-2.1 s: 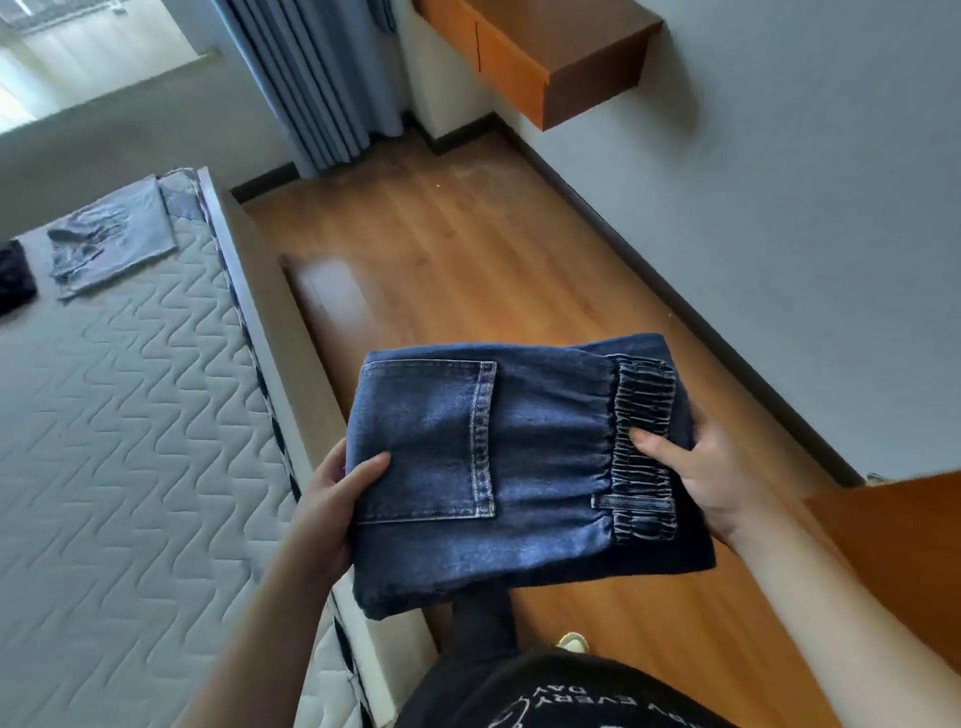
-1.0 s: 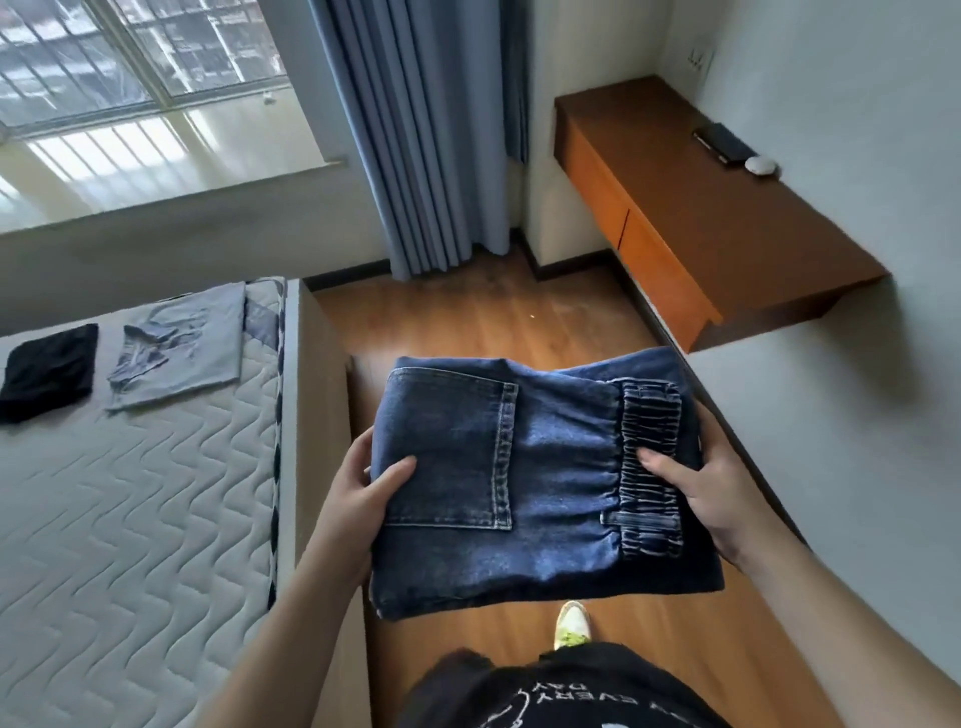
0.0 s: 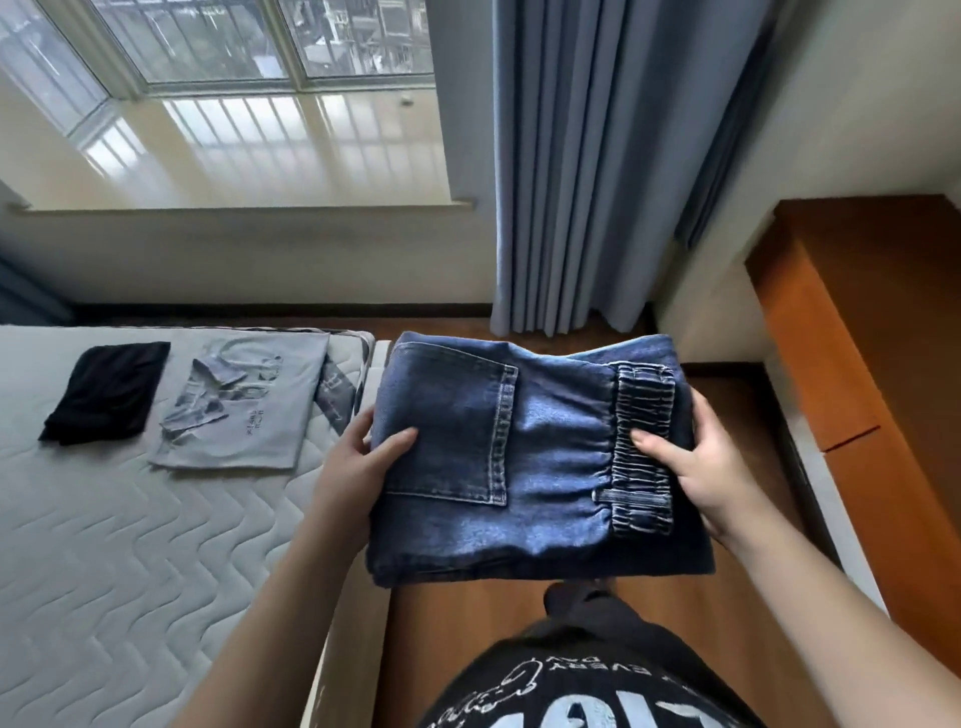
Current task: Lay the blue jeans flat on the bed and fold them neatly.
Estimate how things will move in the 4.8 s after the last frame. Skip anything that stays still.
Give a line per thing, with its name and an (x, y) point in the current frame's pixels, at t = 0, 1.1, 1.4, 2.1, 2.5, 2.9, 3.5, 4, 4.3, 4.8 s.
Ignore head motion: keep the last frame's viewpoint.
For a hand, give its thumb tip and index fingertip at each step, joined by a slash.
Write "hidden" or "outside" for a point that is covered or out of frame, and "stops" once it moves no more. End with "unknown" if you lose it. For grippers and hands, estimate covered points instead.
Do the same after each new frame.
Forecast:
folded blue jeans: (535, 459) (465, 179) (418, 145) (334, 114) (263, 128) (214, 123) (136, 137) (38, 195) outside outside
left hand: (416, 432)/(407, 402) (390, 191)/(379, 180) (350, 156)/(341, 147) (276, 134)/(259, 132) (211, 152)/(192, 159) (161, 152)/(143, 159) (99, 166)/(80, 184) (15, 237)/outside outside outside
right hand: (629, 438)/(652, 388) (520, 172)/(528, 138) (472, 134)/(483, 114) (368, 97)/(366, 81) (289, 102)/(283, 89) (234, 99)/(226, 89) (141, 120)/(124, 113) (38, 178)/(12, 169) (4, 201)/outside outside

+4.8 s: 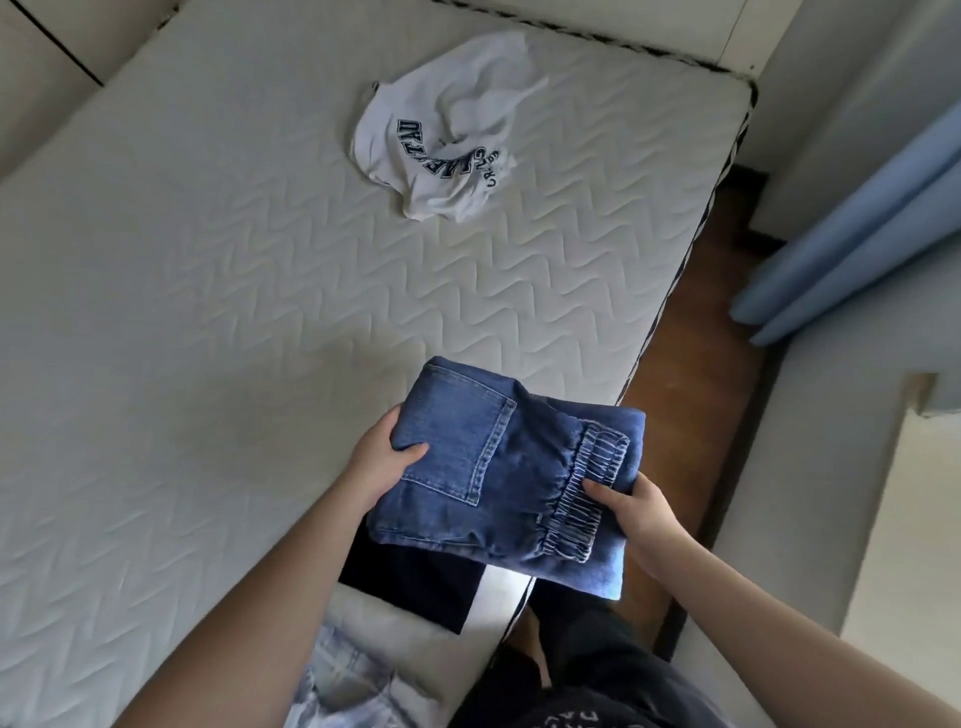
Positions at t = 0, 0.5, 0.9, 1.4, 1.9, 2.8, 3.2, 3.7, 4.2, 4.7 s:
folded blue jeans: (510, 474) (488, 414) (488, 390) (485, 389) (495, 395) (495, 395) (495, 395) (492, 394) (450, 467) (394, 571)
folded black garment: (413, 578) (413, 578) (413, 578) (413, 578) (422, 536) (477, 390) (482, 394) (479, 395) (439, 470) (387, 578)
left hand: (429, 447)/(418, 404) (426, 396)/(418, 361) (432, 371)/(425, 342) (416, 434)/(390, 415) (392, 513)/(377, 501) (440, 361)/(426, 322) (443, 365)/(405, 342) (445, 384)/(422, 366) (404, 446)/(389, 419) (355, 543)/(336, 520)
right hand: (579, 489)/(591, 478) (543, 439)/(555, 433) (540, 413)/(553, 414) (531, 464)/(541, 490) (464, 544)/(478, 543) (534, 401)/(545, 382) (532, 408)/(566, 408) (524, 402)/(547, 400) (489, 487)/(511, 477) (431, 601)/(452, 590)

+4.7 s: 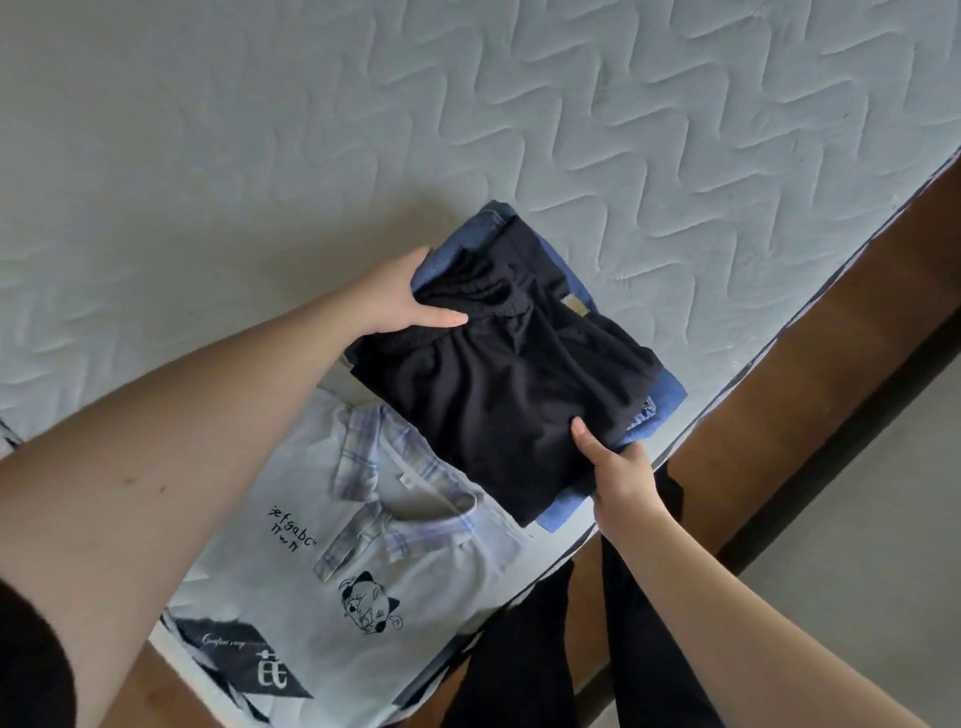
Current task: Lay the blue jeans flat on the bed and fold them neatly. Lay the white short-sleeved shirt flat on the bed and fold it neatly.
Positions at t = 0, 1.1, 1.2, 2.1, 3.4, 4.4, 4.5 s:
folded black garment: (508, 375) (515, 356) stops
left hand: (471, 315)/(443, 279) (489, 270)/(463, 218) (503, 268)/(513, 223) (474, 362)/(481, 315) outside/(786, 702) unknown
right hand: (568, 418)/(582, 416) (622, 387)/(693, 384) (632, 380)/(697, 346) (494, 428)/(536, 371) outside unknown

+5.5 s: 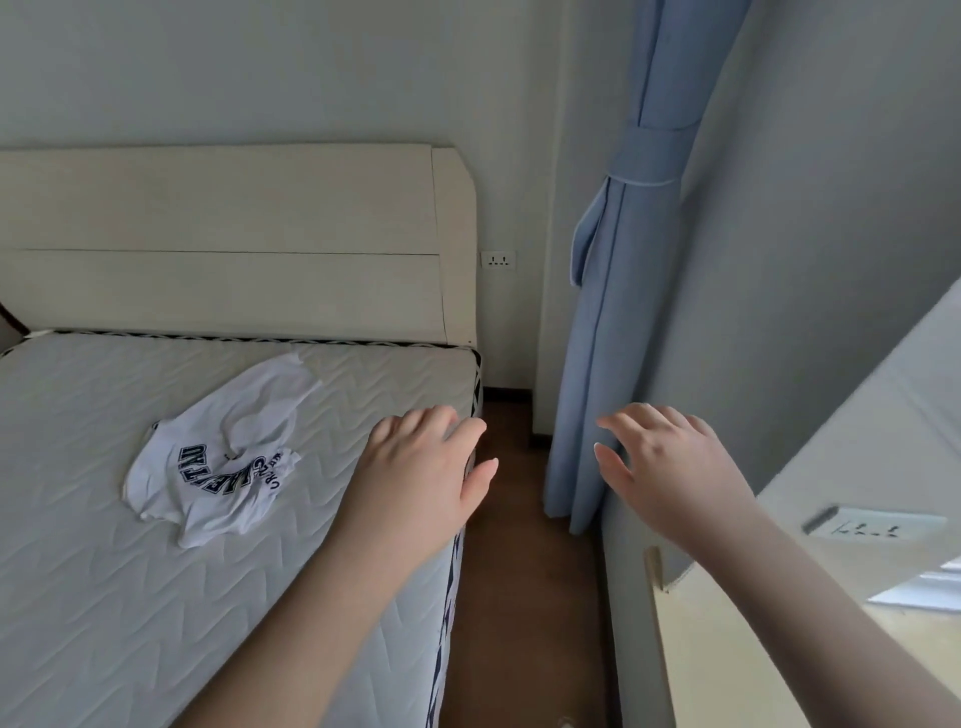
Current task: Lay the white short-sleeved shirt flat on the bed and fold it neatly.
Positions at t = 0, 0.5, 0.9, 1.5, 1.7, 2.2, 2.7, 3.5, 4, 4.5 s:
white T-shirt with black lettering: (219, 452) (219, 452) (219, 452) (219, 452) (219, 452) (219, 452) (219, 452) (235, 434) (220, 433) (257, 439)
left hand: (479, 466)/(463, 442) (453, 344)/(438, 335) (400, 308)/(390, 295) (346, 280)/(335, 270) (325, 282)/(313, 275) (282, 355)/(266, 345) (261, 437)/(243, 429) (238, 515)/(240, 519) (221, 474)/(224, 468) (297, 416)/(274, 428)
right hand: (598, 443)/(598, 422) (525, 335)/(523, 323) (466, 301)/(464, 292) (399, 268)/(395, 264) (370, 269)/(365, 268) (319, 314)/(312, 312) (278, 398)/(263, 395) (283, 466)/(262, 458) (263, 433)/(266, 436) (221, 387)/(211, 397)

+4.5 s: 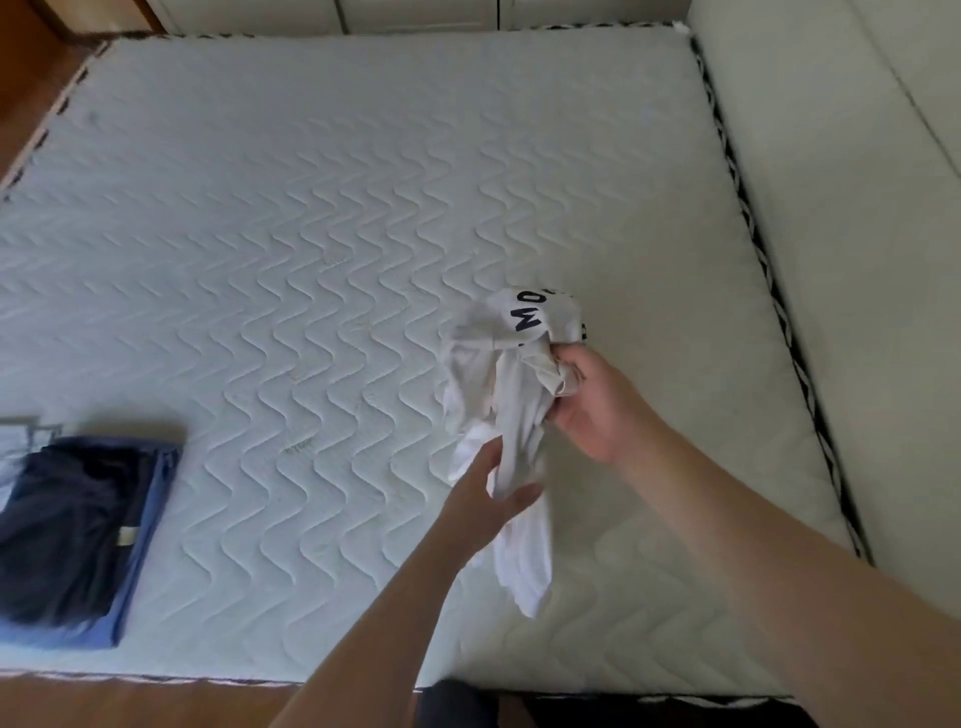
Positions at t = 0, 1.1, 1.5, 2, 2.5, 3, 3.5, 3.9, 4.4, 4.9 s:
white T-shirt with black lettering: (510, 413) (452, 505) (459, 506) (472, 466) (464, 481) (443, 510) (471, 479) (451, 348) (415, 265) (438, 303)
left hand: (541, 481)/(524, 439) (428, 423)/(445, 418) (438, 437)/(440, 448) (495, 545)/(448, 407) (405, 404)/(397, 443) (430, 382)/(430, 433) (421, 457)/(396, 428) (454, 482)/(436, 423) (445, 481)/(402, 410) (392, 460)/(405, 452)
right hand: (543, 350)/(521, 346) (472, 520)/(486, 473) (516, 477)/(490, 458) (497, 417)/(480, 413) (534, 397)/(553, 393) (459, 440)/(456, 415) (471, 344)/(460, 321) outside unknown

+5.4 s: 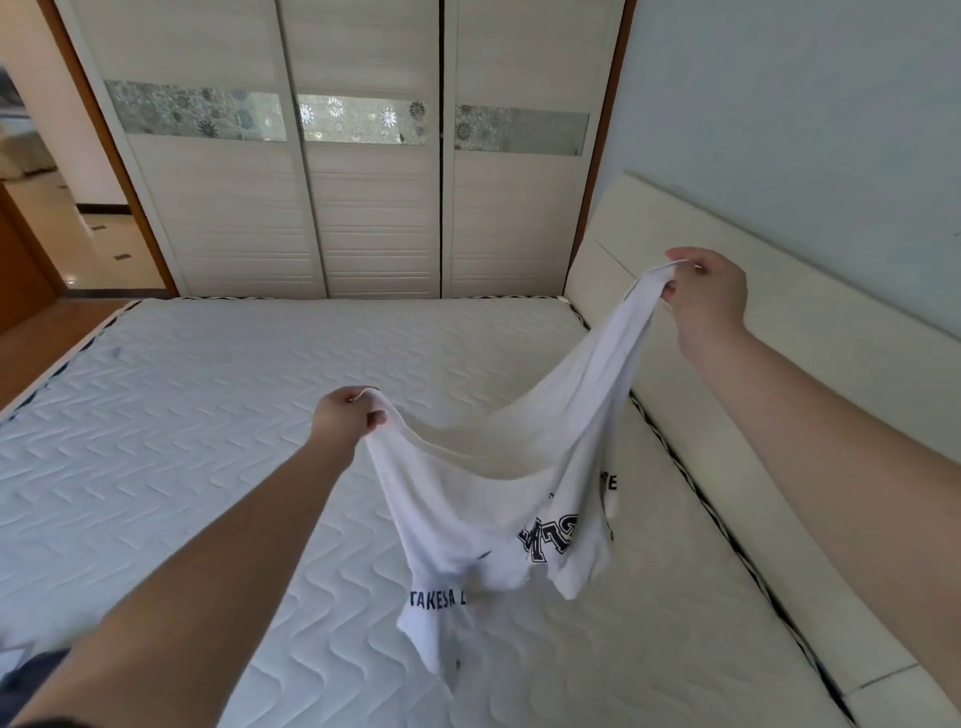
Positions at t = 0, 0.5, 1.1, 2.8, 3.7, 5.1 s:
white T-shirt with black lettering: (503, 495) (545, 399) (548, 552) (527, 373) (518, 441) (532, 614)
left hand: (367, 400)/(375, 396) (351, 282)/(352, 282) (396, 606)/(394, 597) (380, 287)/(378, 286) (392, 492)/(390, 497) outside
right hand: (684, 276)/(663, 258) (759, 289)/(750, 288) (729, 574)/(724, 570) (666, 300)/(659, 303) (653, 480)/(654, 488) outside

